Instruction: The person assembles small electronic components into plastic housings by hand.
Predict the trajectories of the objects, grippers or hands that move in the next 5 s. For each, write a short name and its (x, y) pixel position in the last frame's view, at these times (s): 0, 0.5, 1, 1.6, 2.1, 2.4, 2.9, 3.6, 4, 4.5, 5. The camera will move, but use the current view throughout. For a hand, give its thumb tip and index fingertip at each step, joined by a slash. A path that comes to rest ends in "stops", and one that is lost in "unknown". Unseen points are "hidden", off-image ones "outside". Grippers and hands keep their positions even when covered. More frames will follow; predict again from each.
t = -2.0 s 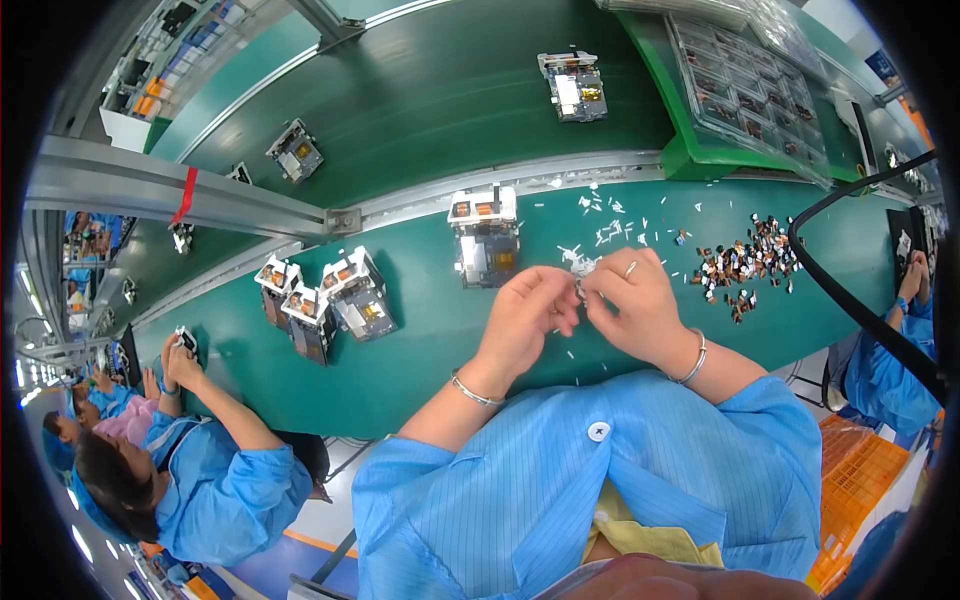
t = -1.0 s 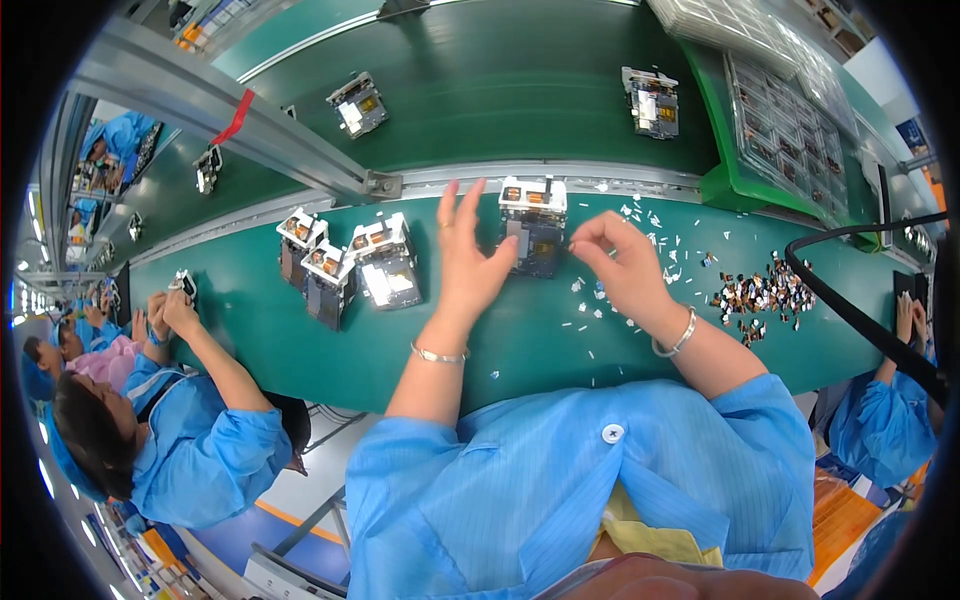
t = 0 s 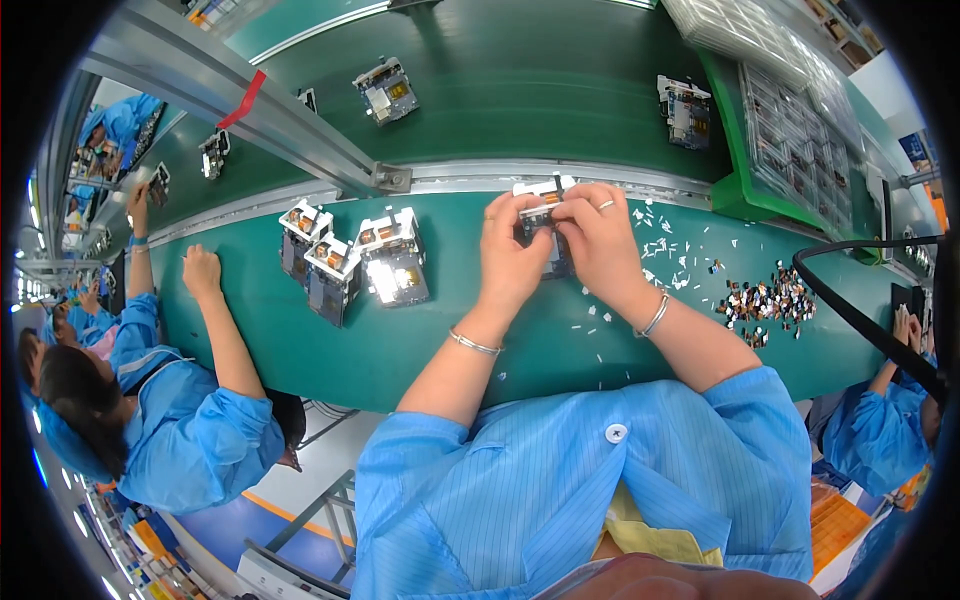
white and grey plastic housing: (543, 222) (551, 219) (599, 100) (687, 113) stops
white and grey plastic housing: (386, 91) (386, 91) (386, 91) (499, 127) (535, 209) (535, 209) (535, 209) (535, 209) (535, 209) (554, 219) (554, 218)
small copper and black component: hidden hidden hidden hidden (697, 261) (694, 262) (614, 279) (612, 278) (596, 249) (561, 215) hidden
left hand: (545, 231)/(537, 199) (541, 229)/(536, 202) (471, 110)/(413, 82) (500, 165)/(460, 109) (594, 294)/(596, 263) (625, 312)/(632, 300) (604, 289)/(604, 290) (598, 281)/(603, 288) (520, 231)/(501, 187) (548, 247)/(532, 190) (552, 234)/(533, 190)
right hand: (564, 227)/(562, 213) (561, 228)/(558, 204) (610, 109)/(600, 89) (701, 269)/(705, 256) (700, 265)/(708, 259) (699, 265)/(704, 258) (629, 283)/(626, 272) (623, 288)/(626, 272) (602, 254)/(600, 246) (572, 221)/(573, 215) (568, 223)/(570, 216)

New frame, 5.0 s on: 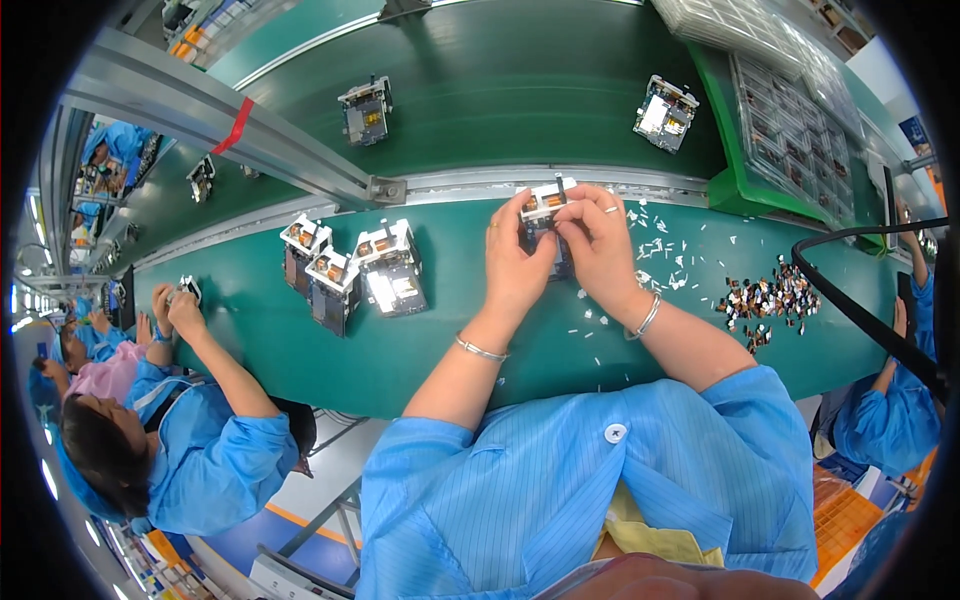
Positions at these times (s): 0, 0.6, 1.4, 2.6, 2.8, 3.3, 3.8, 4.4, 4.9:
white and grey plastic housing: (546, 223) (554, 229) (567, 183) (685, 111) stops
white and grey plastic housing: (366, 111) (366, 111) (366, 111) (545, 234) (560, 245) (556, 236) stops
small copper and black component: hidden hidden hidden hidden hidden (714, 241) (619, 287) (614, 286) (583, 257)
left hand: (548, 239)/(526, 196) (546, 234)/(532, 195) (530, 211)/(494, 169) (545, 286)/(503, 228) (559, 300)/(526, 242) (591, 290)/(585, 270) (610, 293)/(613, 289) (601, 283)/(609, 289) (530, 254)/(524, 200)
right hand: (562, 227)/(564, 220) (565, 231)/(565, 215) (579, 185)/(572, 163) (751, 272)/(766, 253) (758, 257)/(760, 244) (719, 241)/(723, 239) (626, 293)/(633, 285) (642, 298)/(643, 290) (590, 271)/(592, 260)

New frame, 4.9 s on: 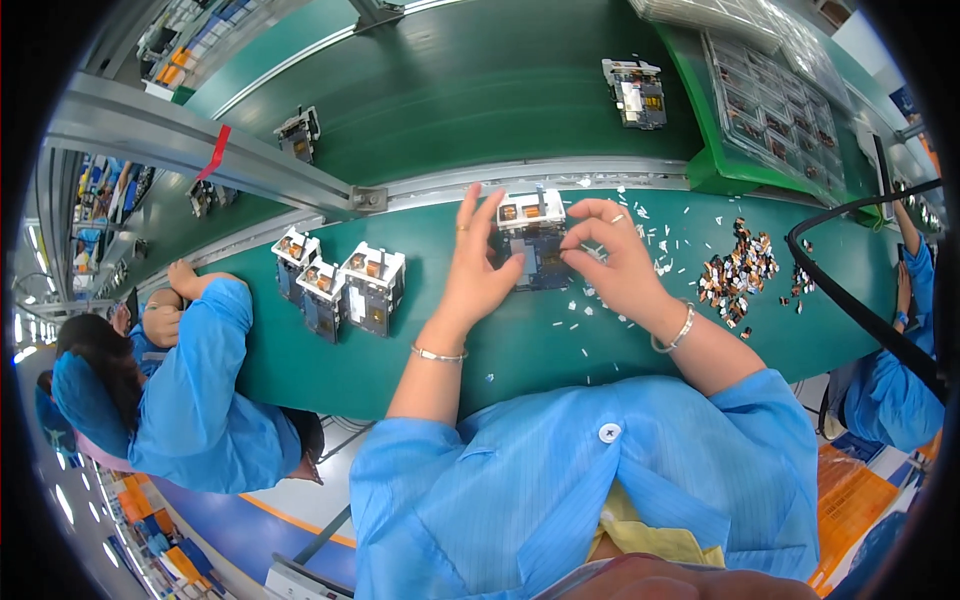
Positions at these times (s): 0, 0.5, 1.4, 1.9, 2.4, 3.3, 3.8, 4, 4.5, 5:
white and grey plastic housing: (534, 238) (528, 237) (529, 236) (535, 156) (616, 101) stops
white and grey plastic housing: (374, 286) (374, 286) (374, 286) (374, 286) (389, 263) (508, 235) stops
small copper and black component: (561, 249) (539, 233) hidden hidden hidden hidden hidden hidden hidden hidden
small copper and black component: hidden hidden hidden hidden hidden (644, 279) (587, 273) (584, 277) (590, 276) (562, 272)
left hand: (510, 250)/(499, 197) (531, 257)/(518, 205) (531, 243)/(528, 218) (430, 269)/(403, 236) (418, 277)/(415, 245) (618, 279)/(631, 298) (573, 275)/(575, 267) (574, 276)/(576, 269) (581, 284)/(583, 278) (557, 279)/(555, 274)
right hand: (569, 262)/(570, 252) (552, 240)/(550, 232) (553, 240)/(547, 214) (561, 152)/(559, 132) (595, 202)/(581, 191) (649, 276)/(655, 271) (599, 284)/(604, 269) (594, 287)/(598, 273) (619, 258)/(624, 251) (600, 268)/(596, 255)

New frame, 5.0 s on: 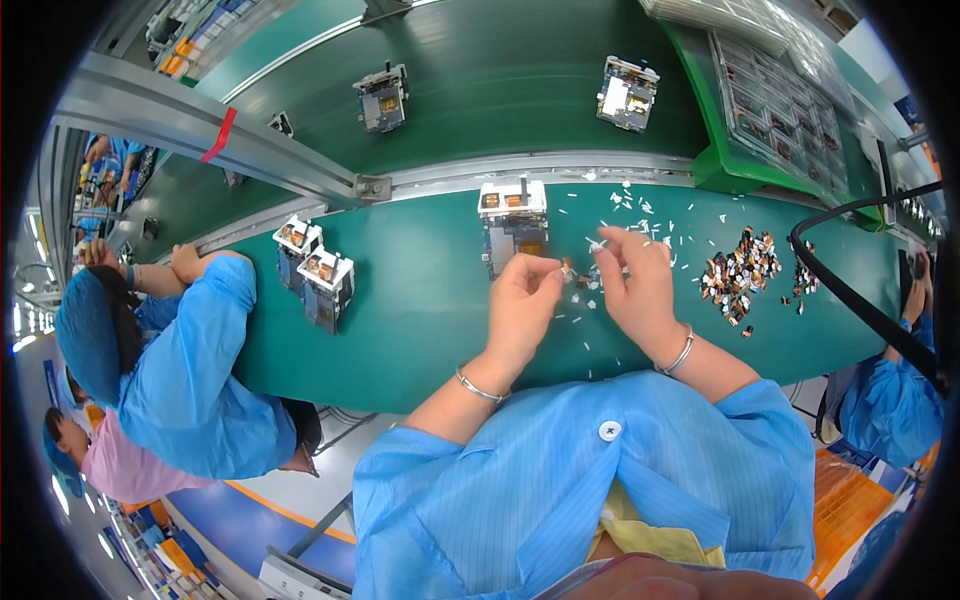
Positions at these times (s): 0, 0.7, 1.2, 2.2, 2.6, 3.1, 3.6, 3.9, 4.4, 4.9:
white and grey plastic housing: (514, 225) (514, 229) (506, 226) (507, 226) (507, 226) (526, 164) (641, 78) stops
small copper and black component: (567, 265) (535, 236) (522, 222) hidden hidden hidden hidden hidden hidden hidden
left hand: (561, 272)/(560, 267) (512, 250)/(501, 185) (518, 245)/(498, 195) (513, 228)/(508, 206) (513, 227)/(508, 205) (501, 234)/(466, 190) (506, 233)/(494, 203) (508, 237)/(507, 222) (567, 278)/(569, 275) (552, 247)/(564, 259)
right hand: (605, 262)/(601, 249) (545, 244)/(541, 234) (533, 229)/(528, 223) (532, 228)/(529, 200) (529, 227)/(523, 201) (558, 164)/(554, 144) (585, 263)/(587, 247) (583, 287)/(586, 279) (582, 261)/(575, 263) (588, 249)/(572, 239)

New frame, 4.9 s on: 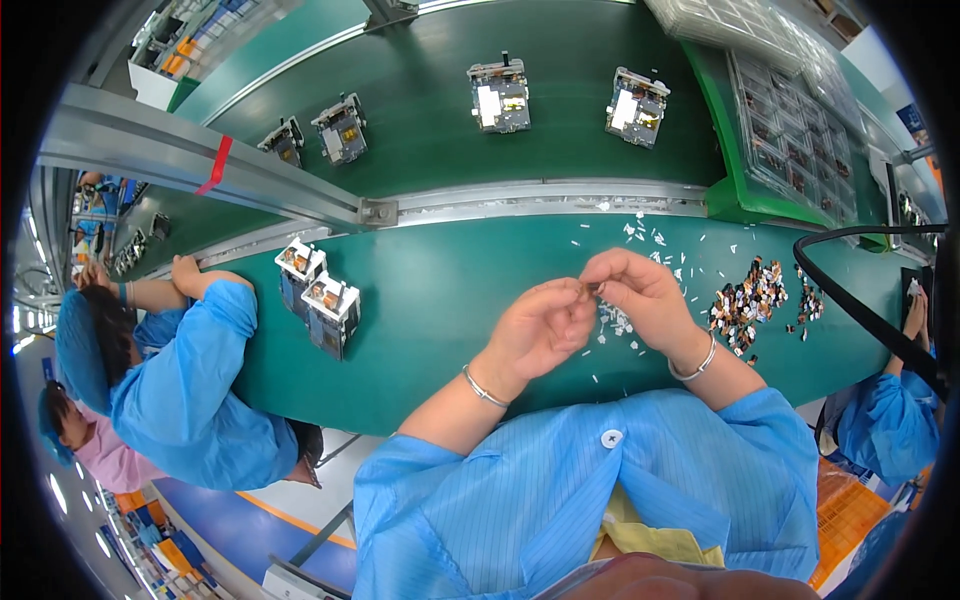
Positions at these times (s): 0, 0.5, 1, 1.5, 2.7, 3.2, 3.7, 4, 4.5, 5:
white and grey plastic housing: (499, 94) (513, 81) (561, 254) (553, 283) stops
small copper and black component: (590, 286) (599, 284) (599, 267) (567, 268) (562, 259) hidden hidden hidden hidden hidden
left hand: (565, 283)/(577, 296) (528, 105)/(485, 62) (576, 295)/(537, 225) (558, 296)/(545, 237) (556, 275)/(553, 247) (557, 276)/(551, 247) (553, 286)/(551, 250) (556, 284)/(552, 249) (556, 283)/(552, 249) (557, 273)/(553, 247)
right hand: (602, 286)/(586, 276) (610, 283)/(605, 277) (605, 274)/(603, 269) (579, 277)/(576, 270) stops

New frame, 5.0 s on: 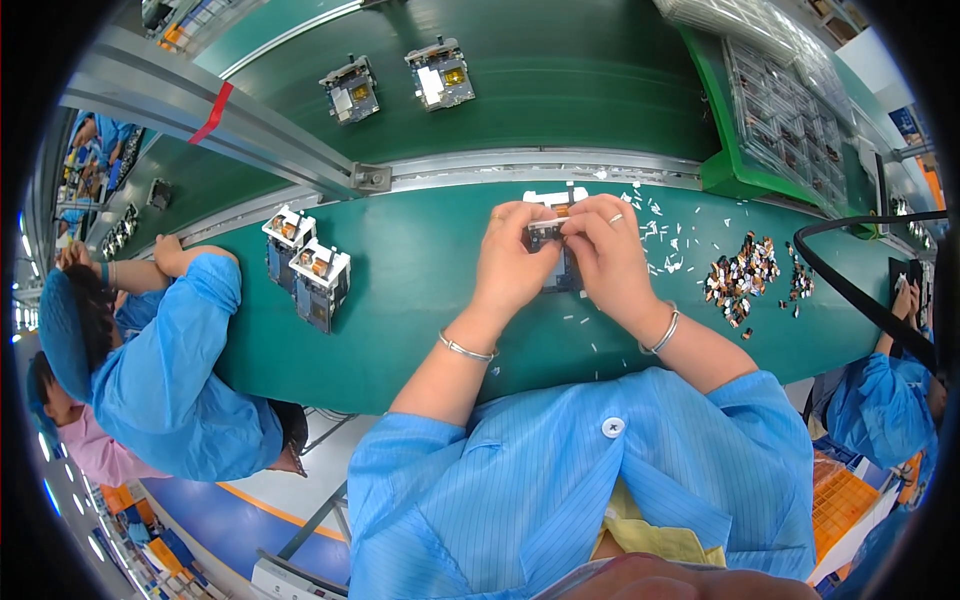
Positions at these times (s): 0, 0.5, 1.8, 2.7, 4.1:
right hand: (575, 239)/(573, 230) (575, 237)/(574, 229) (573, 239)/(573, 229) (579, 234)/(578, 227) (606, 211)/(601, 205)

